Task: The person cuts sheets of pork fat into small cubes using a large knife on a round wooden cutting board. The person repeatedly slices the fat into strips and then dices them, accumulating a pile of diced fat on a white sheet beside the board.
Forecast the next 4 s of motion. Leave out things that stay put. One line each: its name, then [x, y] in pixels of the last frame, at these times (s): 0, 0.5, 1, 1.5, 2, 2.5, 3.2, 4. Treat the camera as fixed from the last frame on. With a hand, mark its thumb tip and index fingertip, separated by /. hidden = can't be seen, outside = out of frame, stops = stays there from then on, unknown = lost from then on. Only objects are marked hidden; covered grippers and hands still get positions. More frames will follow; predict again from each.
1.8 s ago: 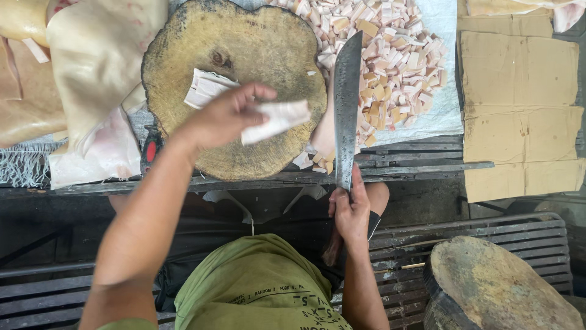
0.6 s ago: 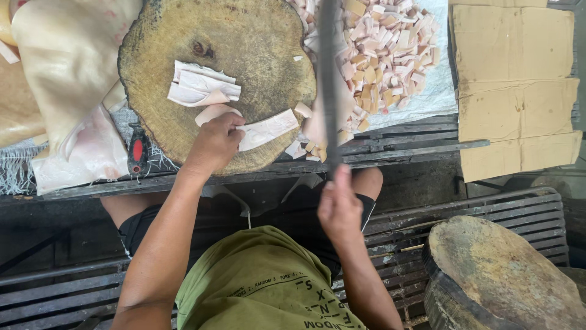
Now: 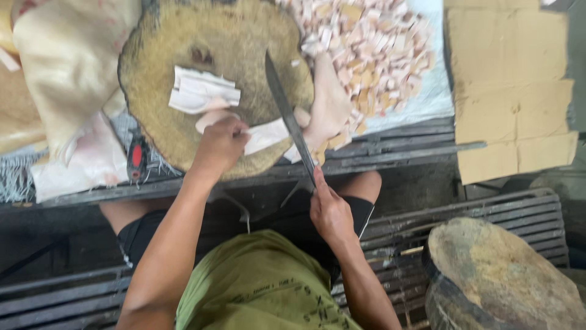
large machete-like knife: [295, 131] [296, 132] [298, 128] [300, 127] [299, 137] [303, 150] [354, 114] [296, 136]
curled pinkish pork fat strip: [215, 119] [215, 119] [215, 119] [215, 119] [226, 120] [199, 116] [271, 130] [278, 132]
left hand: [250, 131]/[247, 125] [254, 131]/[253, 126] [262, 132]/[258, 126] [267, 130]/[259, 125] [229, 141]/[219, 114] [192, 118]/[195, 111] [258, 133]/[254, 124] [262, 132]/[261, 126]
right hand: [318, 189]/[321, 161] [318, 193]/[322, 167] [319, 198]/[325, 170] [320, 204]/[327, 176] [316, 208]/[327, 180] [325, 207]/[331, 182] [349, 196]/[366, 173] [316, 200]/[319, 171]

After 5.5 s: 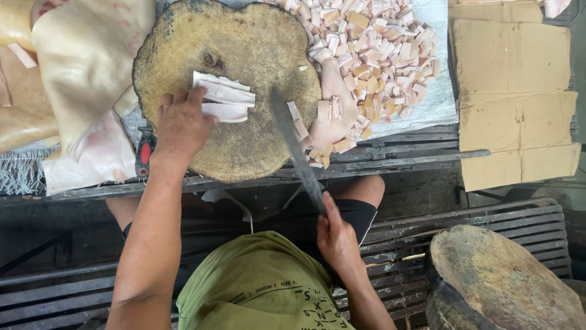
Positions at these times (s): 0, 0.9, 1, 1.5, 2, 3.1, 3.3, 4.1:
large machete-like knife: [302, 163] [322, 132] [336, 124] [317, 131] [322, 129] [326, 136] [304, 157] [332, 131]
white pork fat strip: [220, 112] [280, 145] [275, 142] [272, 140] [282, 141] [293, 132] hidden hidden
white pork fat strip: [226, 93] [226, 93] [226, 93] [226, 93] [226, 93] [236, 93] [238, 95] [280, 137]
left hand: [213, 122]/[203, 96] [265, 145]/[263, 133] [262, 146]/[260, 132] [262, 145]/[262, 134] [277, 141]/[272, 137] [225, 110]/[220, 72] [223, 108]/[219, 85] [269, 142]/[264, 131]
right hand: [323, 218]/[330, 191] [333, 200]/[345, 172] [341, 202]/[357, 175] [330, 204]/[342, 178] [333, 204]/[344, 179] [334, 213]/[348, 186] [327, 214]/[335, 186] [340, 202]/[353, 174]

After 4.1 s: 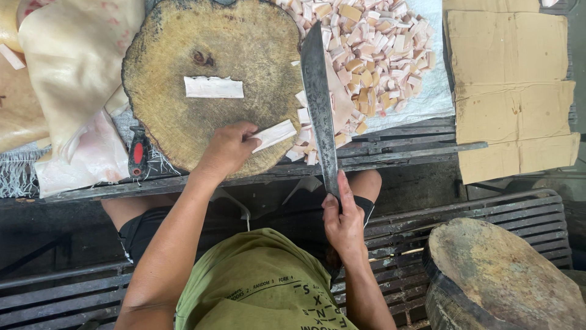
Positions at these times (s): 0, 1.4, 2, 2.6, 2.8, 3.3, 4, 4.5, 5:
large machete-like knife: [323, 128] [288, 146] [320, 143] [285, 170] [321, 126] [353, 116] [282, 147] [277, 145] [273, 151]
white pork fat strip: [213, 87] [213, 87] [224, 85] [205, 88] [219, 112] [262, 141] [259, 141] [257, 140] [253, 144]
left hand: [260, 141]/[255, 131] [255, 141]/[248, 137] [215, 106]/[213, 85] [200, 101]/[192, 88] [218, 117]/[220, 107] [245, 144]/[242, 132] [245, 140]/[244, 134] [248, 140]/[246, 135] [242, 141]/[235, 135]
right hand: [334, 199]/[346, 172] [314, 211]/[319, 183] [322, 217]/[337, 195] [319, 221]/[322, 192] [333, 191]/[342, 167] [347, 203]/[362, 179] [313, 208]/[316, 182] [306, 211]/[307, 182] [305, 211]/[308, 182]

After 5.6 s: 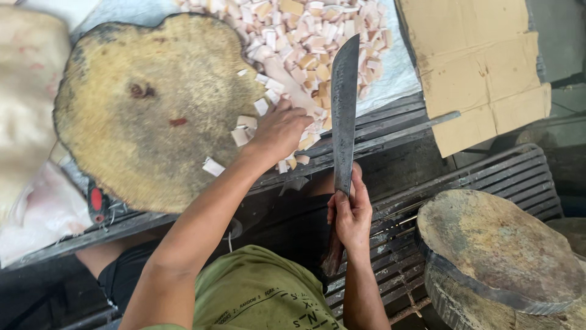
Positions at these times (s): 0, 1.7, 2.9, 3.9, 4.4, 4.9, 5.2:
large machete-like knife: [342, 151] [302, 120] [268, 126] [222, 183] [306, 166] [239, 156] [189, 187]
pale pink pork fat sheet: [295, 96] [187, 28] [216, 155] [186, 178] [222, 164] [178, 150] [178, 166]
left hand: [295, 129]/[308, 121] [197, 20]/[176, 10] [216, 90]/[203, 71] [163, 172]/[148, 163] [229, 106]/[230, 102] [145, 171]/[134, 162] [129, 184]/[121, 177]
right hand: [341, 193]/[353, 169] [327, 172]/[325, 147] [305, 181]/[300, 155] [269, 233]/[260, 204] [318, 210]/[322, 179] [276, 215]/[274, 185] [242, 236]/[231, 209]

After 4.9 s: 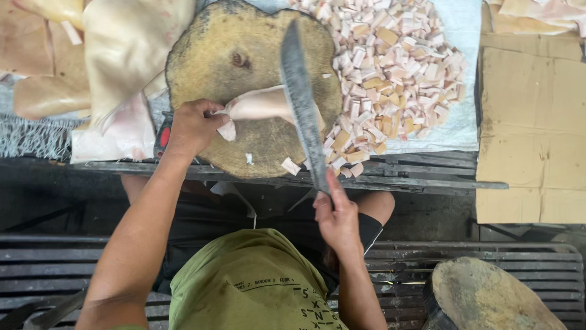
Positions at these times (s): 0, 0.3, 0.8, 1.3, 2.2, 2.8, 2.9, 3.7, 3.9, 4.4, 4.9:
large machete-like knife: [309, 133] [256, 144] [269, 121] [251, 148] [265, 148] [333, 163] [346, 163] [378, 163] [351, 166] [364, 132] [340, 148]
pale pink pork fat sheet: [270, 105] [264, 119] [256, 129] [272, 129] [296, 122] [296, 125] [303, 121] [316, 118] [298, 69] [295, 85] [289, 129]
small ragged pork fat scrap: hidden hidden hidden [226, 127] [236, 143] hidden hidden hidden hidden hidden hidden
left hand: [227, 117]/[221, 106] [209, 122]/[204, 115] [201, 121]/[199, 117] [230, 134]/[221, 115] [225, 154]/[215, 140] [271, 144]/[270, 127] [275, 135]/[271, 124] [320, 92]/[311, 85] [297, 54]/[288, 42] [276, 61]/[278, 48] [289, 118]/[279, 114]
right hand: [320, 197]/[329, 169] [283, 204]/[284, 176] [288, 206]/[299, 176] [272, 205]/[275, 175] [281, 218]/[287, 192] [329, 213]/[344, 185] [339, 212]/[354, 186] [363, 205]/[383, 185] [349, 219]/[363, 194] [363, 189]/[376, 166] [342, 206]/[355, 182]

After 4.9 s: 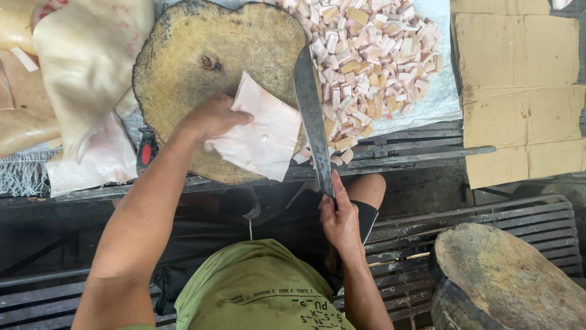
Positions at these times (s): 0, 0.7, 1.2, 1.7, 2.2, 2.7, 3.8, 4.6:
large machete-like knife: [317, 139] [328, 131] [324, 119] [300, 151] [271, 149] [274, 143] [293, 139] [273, 133]
pale pink pork fat sheet: [258, 130] [250, 126] [243, 129] [238, 134] [233, 158] [235, 160] [216, 158] [233, 136]
left hand: [257, 118]/[247, 115] [244, 117]/[237, 119] [237, 146]/[221, 126] [232, 153]/[228, 132] [230, 175]/[225, 154] [232, 176]/[226, 154] [216, 164]/[227, 139] [209, 126]/[193, 102]
right hand: [328, 198]/[338, 171] [332, 199]/[344, 171] [341, 203]/[352, 175] [323, 208]/[327, 181] [295, 205]/[297, 176] [296, 207]/[299, 176] [312, 196]/[317, 167] [298, 189]/[298, 161]

